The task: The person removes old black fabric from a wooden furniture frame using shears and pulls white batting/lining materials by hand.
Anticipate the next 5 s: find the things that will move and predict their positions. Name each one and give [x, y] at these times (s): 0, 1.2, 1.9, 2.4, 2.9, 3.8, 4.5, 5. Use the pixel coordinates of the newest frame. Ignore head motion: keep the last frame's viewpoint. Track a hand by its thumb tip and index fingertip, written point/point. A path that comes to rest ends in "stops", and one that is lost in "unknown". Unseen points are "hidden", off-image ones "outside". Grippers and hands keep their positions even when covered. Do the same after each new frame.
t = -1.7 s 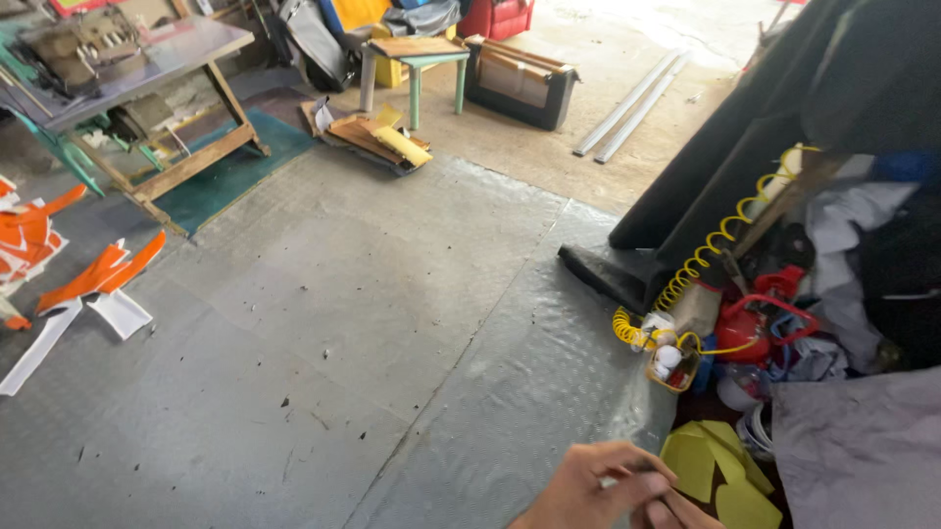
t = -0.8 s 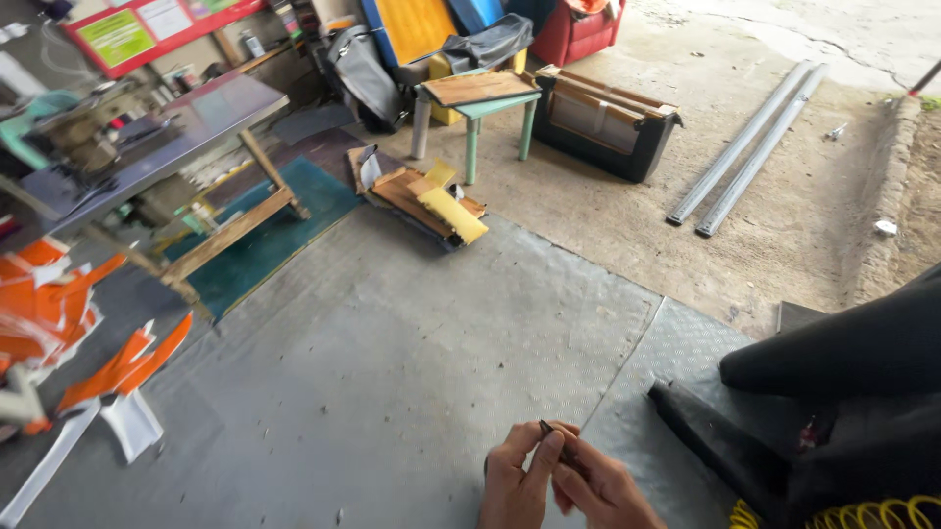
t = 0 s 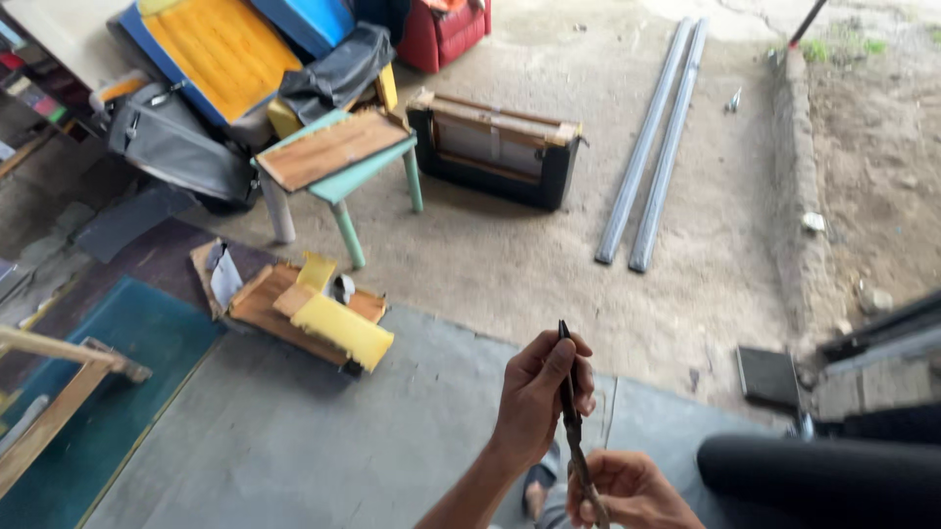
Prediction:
large metal shears: [573, 426] outside outside outside outside outside outside outside
wooden furniture frame with black upholstery: [493, 150] [493, 150] [493, 150] [493, 150] [493, 150] [493, 150] [493, 150] [413, 160]
right hand: [589, 500]/[574, 483] outside outside outside outside outside outside outside

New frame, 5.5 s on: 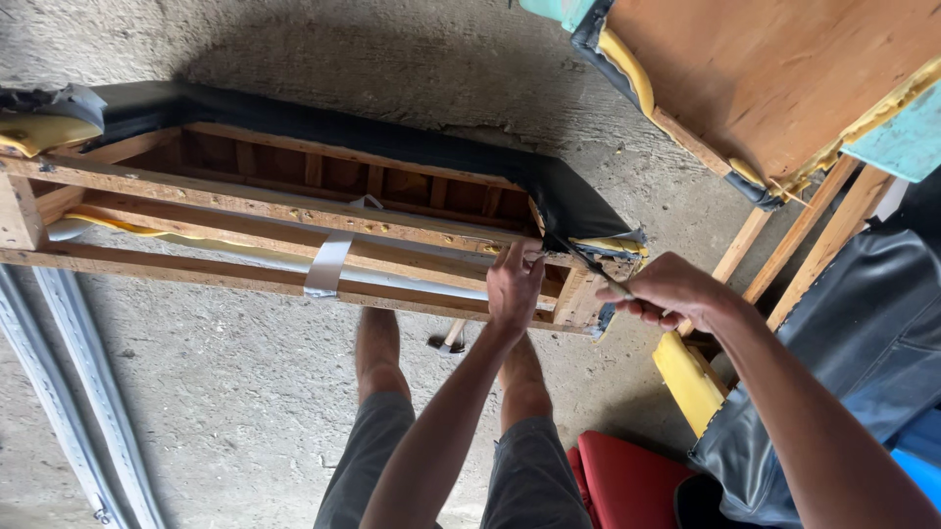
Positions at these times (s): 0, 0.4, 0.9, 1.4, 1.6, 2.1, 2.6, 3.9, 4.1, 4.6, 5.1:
large metal shears: [595, 269] [597, 283] [593, 288] [593, 279] [596, 278] [583, 243] [549, 242] [534, 229] [564, 245] [583, 252] [544, 201]
left hand: [539, 252]/[534, 246] [535, 258]/[533, 253] [559, 266]/[545, 248] [543, 245]/[542, 244] [537, 245]/[537, 243] [540, 250]/[538, 246] [523, 254]/[523, 249] [516, 270]/[514, 259] [531, 265]/[509, 254] [517, 261]/[517, 258] [514, 256]/[514, 266]
right hand: [603, 301]/[631, 316] [605, 315]/[621, 330] [598, 315]/[619, 335] [597, 298]/[622, 321] [602, 300]/[626, 325] [578, 258]/[613, 269] [548, 257]/[576, 266] [532, 249]/[544, 258] [551, 268]/[574, 283] [564, 293]/[583, 292] [535, 236]/[555, 240]

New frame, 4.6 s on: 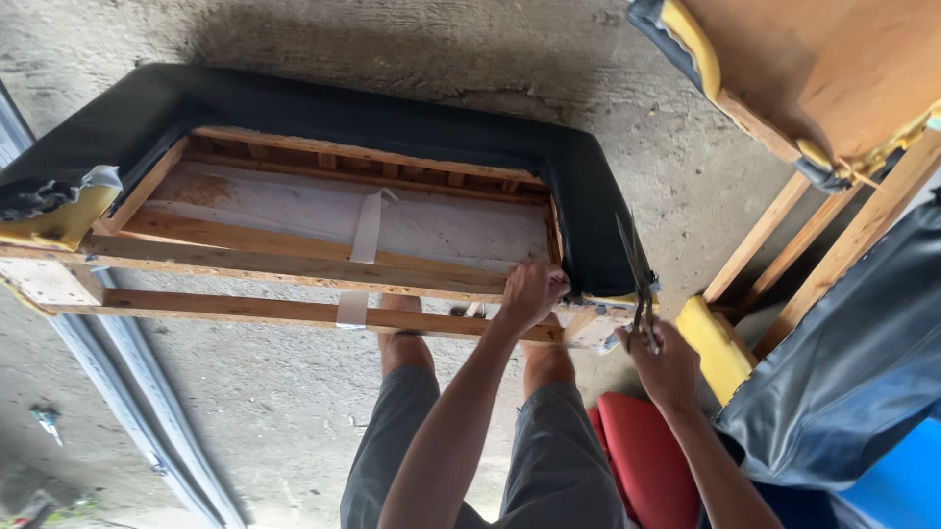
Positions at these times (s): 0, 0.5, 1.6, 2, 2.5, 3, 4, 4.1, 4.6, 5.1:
large metal shears: [641, 287] [597, 225] [627, 230] [606, 220] [619, 216] [617, 211] [438, 194] [449, 190] [280, 238] [69, 270]
wooden furniture frame with black upholstery: [346, 228] [385, 237] [363, 226] [364, 230] [326, 224] [330, 246] [287, 272] [280, 273] [160, 272] [160, 272]
small black fabric scrap: hidden [546, 300] [388, 36] [359, 64] stops
left hand: [567, 289]/[565, 285] [564, 287]/[563, 295] [535, 268]/[534, 270] [553, 268]/[548, 281] [550, 277]/[549, 287] [546, 283]/[539, 284] [243, 250]/[239, 251] [227, 247]/[224, 250] [236, 285]/[269, 267] [20, 352]/[86, 331]
right hand: [621, 334]/[640, 328] [586, 263]/[608, 269] [616, 270]/[633, 263] [594, 257]/[613, 256] [594, 251]/[610, 252] [595, 248]/[610, 253] [435, 236]/[441, 240] [440, 231]/[444, 233] [274, 299]/[277, 282] [90, 358]/[110, 316]

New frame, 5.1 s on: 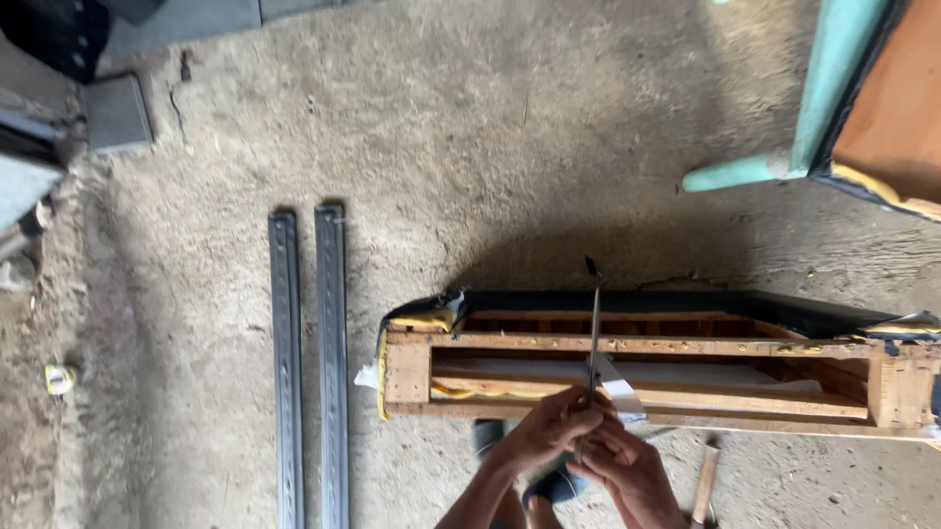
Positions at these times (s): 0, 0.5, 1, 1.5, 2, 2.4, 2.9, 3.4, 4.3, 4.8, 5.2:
large metal shears: [593, 375] [507, 411] [489, 456] [525, 433] [533, 427] [525, 435] [527, 437] [523, 444] [511, 443] stops
wooden furniture frame with black upholstery: [647, 364] [647, 364] [606, 394] [632, 415] [640, 421] [611, 414] [609, 407] [610, 411] [605, 417] [605, 423] [607, 426]
left hand: [597, 416]/[610, 413] [482, 458]/[488, 433] [412, 378]/[416, 368] [461, 360]/[473, 357] [450, 347]/[462, 346] [441, 367]/[446, 371] [425, 375]/[429, 383] [429, 385]/[428, 376] [423, 371]/[418, 371] stops
right hand: [588, 448]/[584, 422] [515, 383]/[504, 384] [499, 421]/[506, 420] [525, 415]/[532, 417] [536, 408]/[539, 416] [532, 412]/[530, 423] [533, 414]/[534, 424] [531, 419]/[530, 432] [513, 420]/[520, 433] stops

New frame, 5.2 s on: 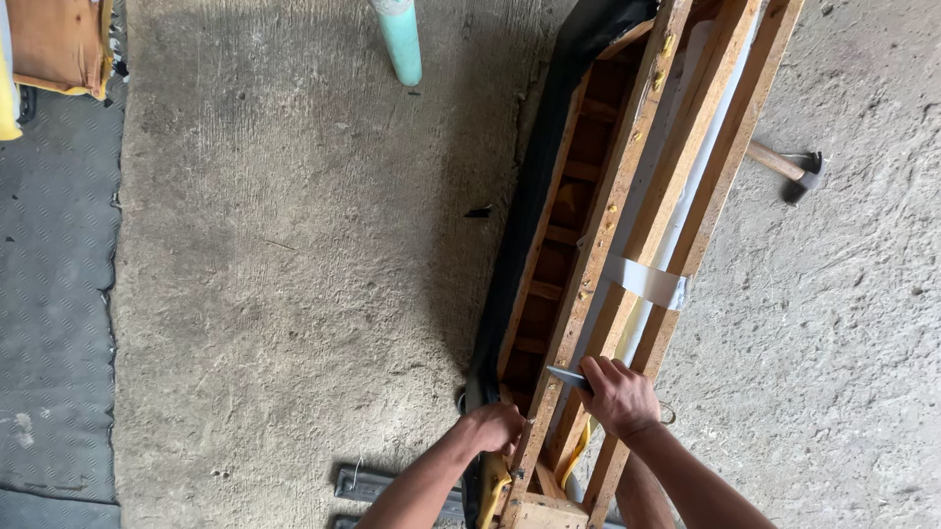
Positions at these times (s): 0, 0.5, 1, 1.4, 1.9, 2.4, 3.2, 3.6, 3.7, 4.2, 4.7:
left hand: [510, 436]/[499, 444] [506, 447]/[502, 443] [501, 425]/[493, 423] [505, 430]/[505, 430] [512, 436]/[507, 433] [521, 431]/[515, 428] [518, 425]/[511, 425] [522, 434]/[516, 442] [520, 431]/[512, 443] [523, 428]/[517, 432] [477, 376]/[468, 366]

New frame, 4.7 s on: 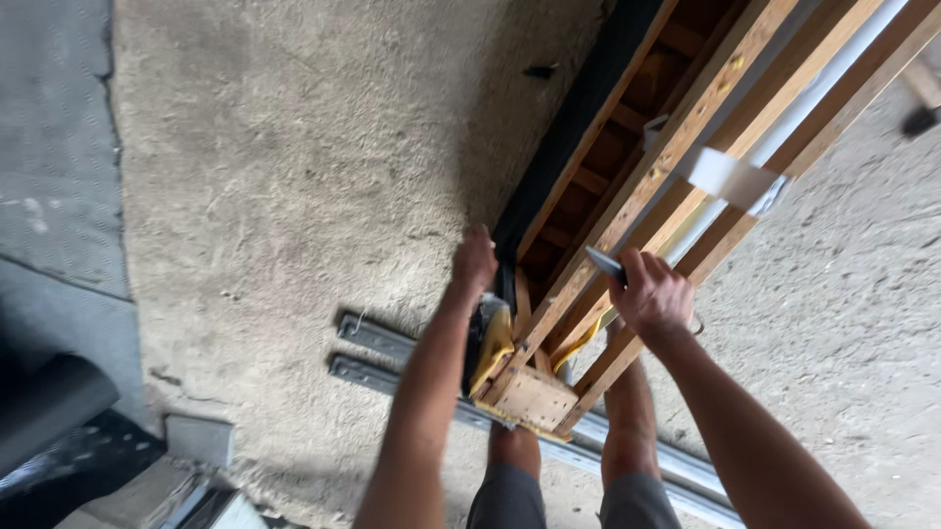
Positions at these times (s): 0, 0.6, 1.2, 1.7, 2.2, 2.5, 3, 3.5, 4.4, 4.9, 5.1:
left hand: [492, 246]/[486, 234] [505, 292]/[507, 301] [508, 281]/[508, 285] [507, 302]/[506, 283] [515, 290]/[507, 294] [521, 297]/[510, 306] [513, 301]/[509, 306] [501, 295]/[494, 299] [510, 304]/[499, 303] [505, 291]/[495, 298] [504, 289]/[500, 298]

